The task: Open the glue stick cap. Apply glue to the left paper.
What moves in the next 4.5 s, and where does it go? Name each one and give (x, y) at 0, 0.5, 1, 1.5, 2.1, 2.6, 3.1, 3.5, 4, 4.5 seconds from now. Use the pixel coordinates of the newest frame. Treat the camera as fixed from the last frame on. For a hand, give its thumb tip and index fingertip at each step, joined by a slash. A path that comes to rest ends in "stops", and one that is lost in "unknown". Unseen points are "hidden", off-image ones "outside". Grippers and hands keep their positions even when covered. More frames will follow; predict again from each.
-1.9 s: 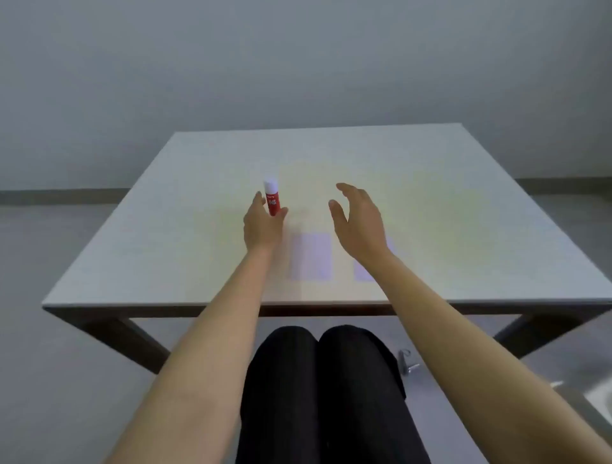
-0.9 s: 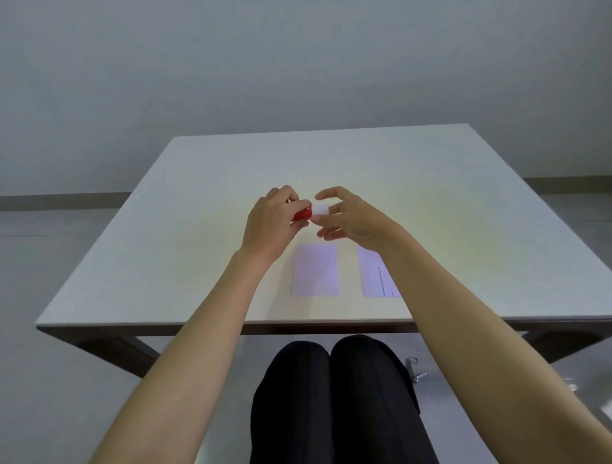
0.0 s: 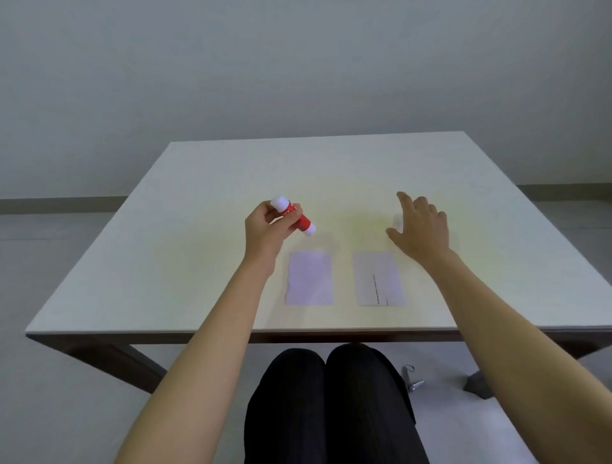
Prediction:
red glue stick: (295, 216) (312, 211) (311, 207) (306, 209) (349, 212) (315, 247) (313, 255) (317, 267) (327, 280) (351, 268)
white glue stick cap: (394, 208) (399, 222) stops
left hand: (297, 212)/(292, 209) (313, 204)/(309, 200) (314, 203)/(309, 198) (309, 207)/(307, 201) (292, 235)/(285, 199) (298, 289)/(298, 243) (298, 290)/(296, 242) (298, 295)/(296, 243) stops
right hand: (394, 227)/(404, 198) (333, 209)/(325, 233) (334, 205)/(323, 233) (328, 207)/(320, 225) (357, 208)/(358, 213) (310, 248)/(309, 246) (307, 259)/(305, 257) (312, 270)/(309, 266) (322, 286)/(316, 284) (350, 272)/(341, 271)

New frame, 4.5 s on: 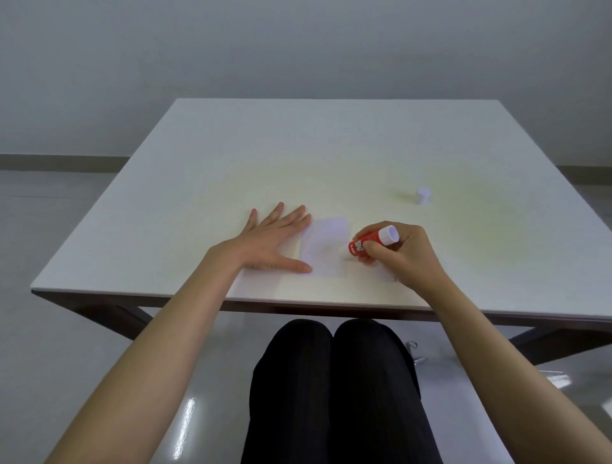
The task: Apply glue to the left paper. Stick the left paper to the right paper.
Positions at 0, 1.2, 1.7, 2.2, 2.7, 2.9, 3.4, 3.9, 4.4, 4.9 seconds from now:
red glue stick: (371, 242) (378, 213) (335, 186) (261, 176) stops
plain white paper slip: (324, 247) (324, 247) (324, 247) (324, 247) (324, 248) (319, 259) (351, 193) (393, 209) (400, 246) (400, 249)
left hand: (310, 268)/(309, 213) (311, 270)/(306, 212) (335, 190)/(339, 182) (263, 172)/(267, 190) (264, 178)/(257, 173) (250, 169)/(209, 150) (297, 193)/(304, 192) (361, 219)/(365, 220) (370, 253)/(374, 258) (367, 255)/(372, 263)
right hand: (368, 246)/(359, 245) (375, 216)/(370, 206) (344, 190)/(340, 190) (307, 258)/(302, 244) (278, 301)/(310, 277) (303, 306)/(318, 309) (393, 212)/(386, 214) (412, 235)/(411, 236) (418, 258)/(426, 269) (419, 260)/(423, 270)

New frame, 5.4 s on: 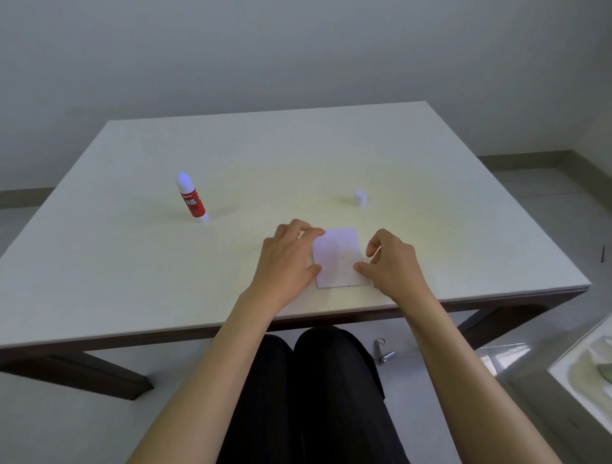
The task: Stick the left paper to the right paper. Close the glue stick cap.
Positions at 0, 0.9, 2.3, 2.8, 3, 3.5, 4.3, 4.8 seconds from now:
plain white paper slip: (339, 257) (293, 260) stops
left hand: (321, 262)/(320, 229) (290, 278)/(287, 228) (292, 285)/(287, 230) (293, 287)/(288, 231) (292, 286)/(287, 232) (292, 285)/(287, 230) (205, 197)/(179, 175) (197, 194)/(196, 203)
right hand: (358, 263)/(370, 254) (274, 280)/(282, 243) (276, 306)/(285, 251) (275, 307)/(278, 256) (294, 263)/(302, 225) (292, 275)/(301, 232) (337, 239)/(340, 217) (354, 247)/(350, 260)

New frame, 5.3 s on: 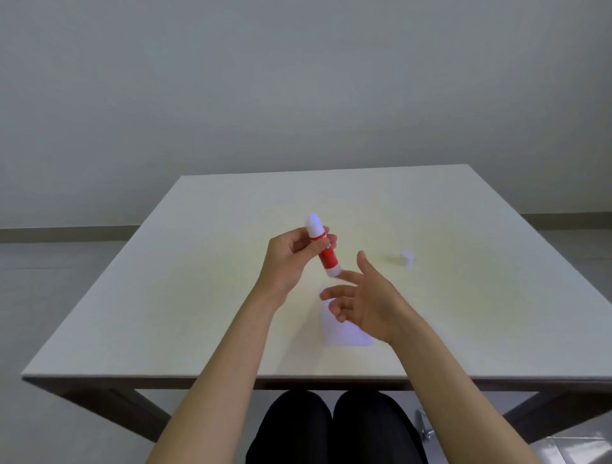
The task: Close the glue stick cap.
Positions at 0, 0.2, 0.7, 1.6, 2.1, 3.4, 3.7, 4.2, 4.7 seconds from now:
red glue stick: (324, 246) (326, 248) (322, 245) (316, 248) (311, 247) (304, 269) (301, 272) (297, 272) (273, 260)
white glue stick cap: (407, 258) (407, 258) (407, 258) (407, 258) (407, 258) (323, 262) (321, 263) (314, 268) (268, 243)
left hand: (327, 239)/(332, 235) (329, 242)/(332, 235) (322, 236)/(327, 230) (317, 236)/(317, 229) (314, 236)/(314, 234) (322, 273)/(319, 260) (319, 276)/(316, 265) (312, 280)/(310, 266) (277, 255)/(267, 254)
right hand: (354, 252)/(326, 276) (339, 257)/(324, 277) (342, 251)/(315, 278) (338, 249)/(319, 265) (315, 275)/(333, 261) (322, 251)/(320, 244) (312, 256)/(329, 257) (310, 252)/(338, 273) (337, 256)/(338, 260)

